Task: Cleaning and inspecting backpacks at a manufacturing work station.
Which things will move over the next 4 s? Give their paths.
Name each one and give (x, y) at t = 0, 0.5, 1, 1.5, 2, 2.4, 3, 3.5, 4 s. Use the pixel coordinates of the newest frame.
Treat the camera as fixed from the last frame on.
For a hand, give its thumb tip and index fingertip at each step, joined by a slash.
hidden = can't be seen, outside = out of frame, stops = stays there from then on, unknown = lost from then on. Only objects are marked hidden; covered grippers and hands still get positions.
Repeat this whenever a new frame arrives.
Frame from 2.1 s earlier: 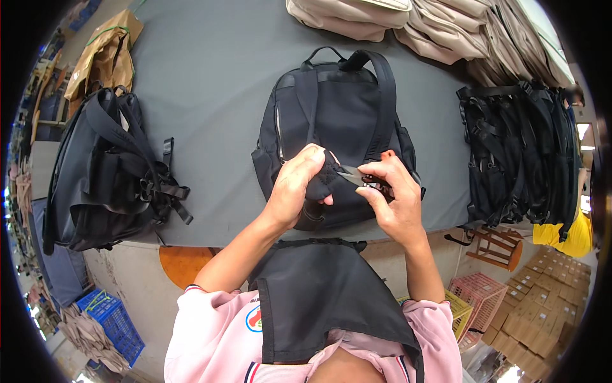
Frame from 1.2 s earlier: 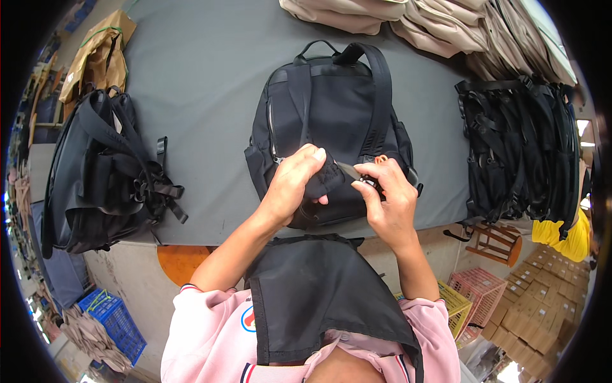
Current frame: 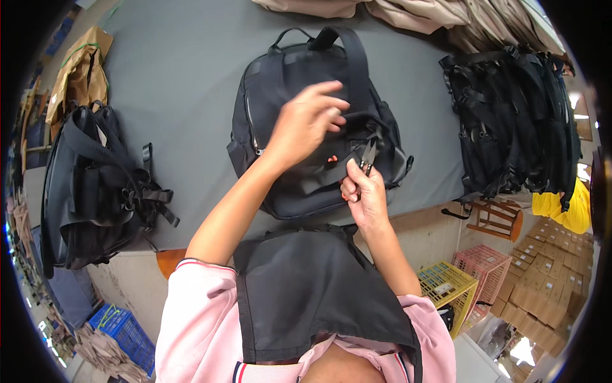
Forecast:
thread snips with orange loop: (367, 160) (372, 165) (349, 187) (355, 214) (362, 218) (355, 214) (367, 188) (362, 190) (361, 194)
left hand: (337, 111)/(342, 107) (308, 187)/(302, 178) (327, 205)/(320, 195) (341, 217)/(334, 199) (337, 216)/(327, 202) (337, 214)/(324, 202) (335, 197)/(332, 180) (337, 191)/(335, 186) (328, 192)/(329, 190)
right hand: (350, 157)/(357, 173) (356, 160)/(358, 175) (340, 190)/(344, 179) (347, 216)/(356, 195) (353, 219)/(360, 202) (347, 215)/(353, 199) (351, 187)/(357, 199) (350, 193)/(363, 174) (365, 201)/(363, 184)

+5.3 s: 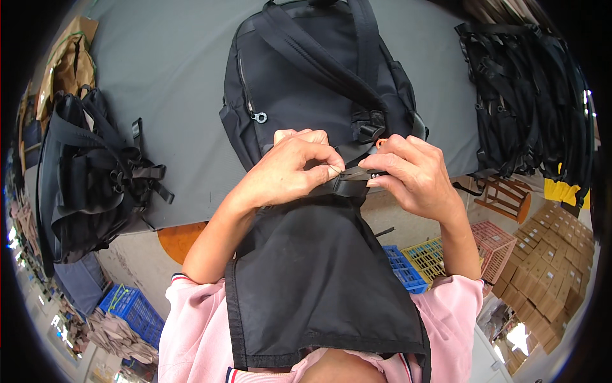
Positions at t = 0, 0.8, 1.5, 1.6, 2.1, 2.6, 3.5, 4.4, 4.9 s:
black backpack: (318, 96) (316, 96) (314, 93) (316, 92) (315, 97) (311, 95) (352, 107) (345, 92) (339, 92)
thread snips with orange loop: (367, 174) (366, 173) (382, 166) (379, 174) (363, 167) (305, 175) (402, 197) (400, 185) (412, 193)
left hand: (332, 171)/(334, 171) (332, 173)/(333, 172) (332, 161)/(329, 162) (333, 159)/(329, 159) (289, 23)/(296, 15) (262, 161)/(258, 145) (371, 133)/(354, 143) (359, 181)/(366, 148) (341, 165)/(349, 161)
right hand: (375, 181)/(371, 164) (377, 179)/(373, 163) (380, 176)/(383, 159) (375, 181)/(382, 164) (341, 166)/(349, 141) (292, 180)/(283, 162) (372, 189)/(393, 178) (368, 171)/(381, 170) (381, 184)/(388, 171)

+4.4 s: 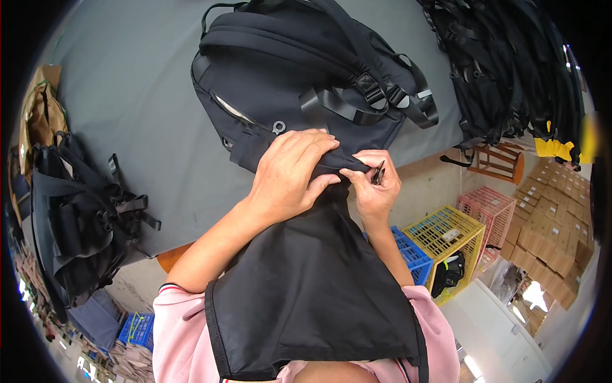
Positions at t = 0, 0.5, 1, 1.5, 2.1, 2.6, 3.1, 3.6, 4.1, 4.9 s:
black backpack: (301, 88) (293, 90) (291, 91) stops
thread snips with orange loop: (378, 174) (389, 183) (358, 161) (352, 161) (356, 143) (384, 146) (347, 136) (362, 154) (352, 153) (347, 155)
left hand: (332, 178)/(333, 144) (310, 165)/(315, 161) (320, 168)/(319, 164) (319, 167)/(319, 164) (320, 166)/(317, 164) stops
right hand: (341, 166)/(354, 162) (355, 178)/(359, 164) (372, 175)/(366, 153) (372, 166)/(364, 149) (349, 153)/(342, 143) (360, 172)/(362, 167) (343, 150)/(351, 145) (372, 164)/(367, 145) (372, 165)/(359, 144) (370, 164)/(365, 150)

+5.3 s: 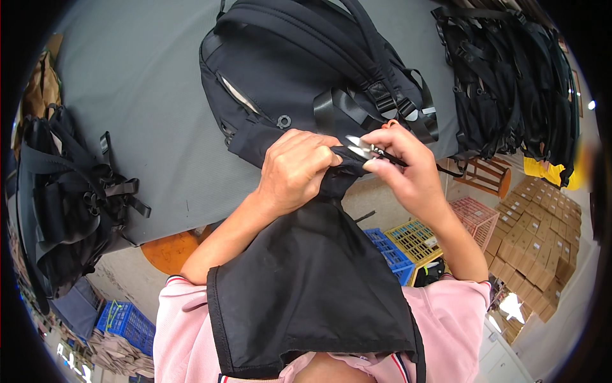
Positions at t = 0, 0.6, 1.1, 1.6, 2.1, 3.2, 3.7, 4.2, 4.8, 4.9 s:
thread snips with orange loop: (375, 152) (377, 159) (368, 156) (376, 146) (369, 158) (363, 160) (369, 146) (376, 158) (356, 142) (362, 147)
right hand: (370, 166)/(369, 142) (381, 166)/(379, 148) (382, 156)/(374, 145) (385, 154)/(373, 137) (379, 161)/(373, 153) (384, 170)/(382, 163) (368, 162)/(368, 143) (381, 165)/(381, 149) (349, 155)/(355, 148) (352, 157)/(360, 148)

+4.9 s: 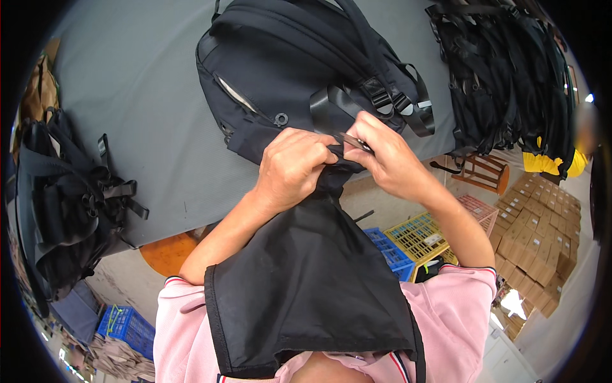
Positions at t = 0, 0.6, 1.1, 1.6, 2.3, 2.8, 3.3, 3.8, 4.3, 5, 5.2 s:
black backpack: (306, 81) (307, 79) (306, 79) (306, 81) (305, 79) (306, 82) (295, 93) (298, 93) (307, 89) (317, 98) (320, 100)
thread snips with orange loop: (358, 144) (384, 162) (369, 159) (366, 156) (370, 155) (390, 168) (409, 109) (418, 103) (401, 106) (430, 129) (416, 112)
left hand: (324, 157)/(326, 156) (323, 153)/(326, 151) (325, 155)/(325, 154) (323, 155)/(324, 153) (321, 154)/(322, 150) (303, 160)/(316, 152) (345, 191)/(350, 181) (363, 72)/(356, 44) (390, 70)/(369, 66) (383, 78)/(377, 91) (388, 80)/(382, 95)
right hand: (348, 154)/(356, 145) (380, 170)/(383, 152) (376, 171)/(377, 154) (384, 165)/(379, 147) (375, 165)/(375, 148) (378, 171)/(383, 158) (407, 113)/(410, 91) (410, 96)/(413, 88) (379, 98)/(380, 92) (410, 120)/(414, 110) (400, 109)/(407, 108)

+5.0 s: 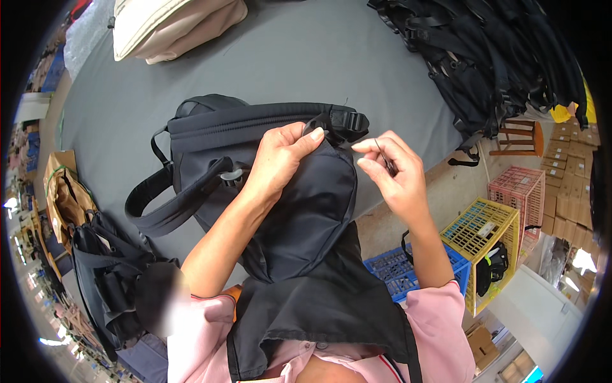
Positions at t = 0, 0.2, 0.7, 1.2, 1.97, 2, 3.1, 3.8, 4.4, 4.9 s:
black backpack: (263, 182) (266, 184) (264, 182) (264, 185) (264, 184) (264, 184) (249, 189) (242, 199) (227, 202) (227, 215)
thread snips with orange loop: (387, 161) (363, 151) (377, 161) (359, 156) (372, 163) (369, 162) (354, 170) (346, 170) (341, 169) (343, 143)
left hand: (320, 130)/(318, 147) (324, 131)/(325, 148) (322, 127)/(322, 143) (325, 127)/(319, 147) (325, 126)/(317, 145) (325, 126)/(317, 145) (299, 147)/(294, 140) (294, 179)/(308, 168) (279, 186)/(278, 188) (257, 191)/(261, 180)
right hand: (360, 162)/(363, 148) (344, 156)/(353, 151) (368, 163)/(372, 148) (366, 164)/(358, 149) (369, 166)/(366, 149) (368, 168)/(364, 151) (328, 189)/(335, 165) (331, 173)/(323, 174) (325, 195)/(326, 181) (324, 166)/(320, 153)

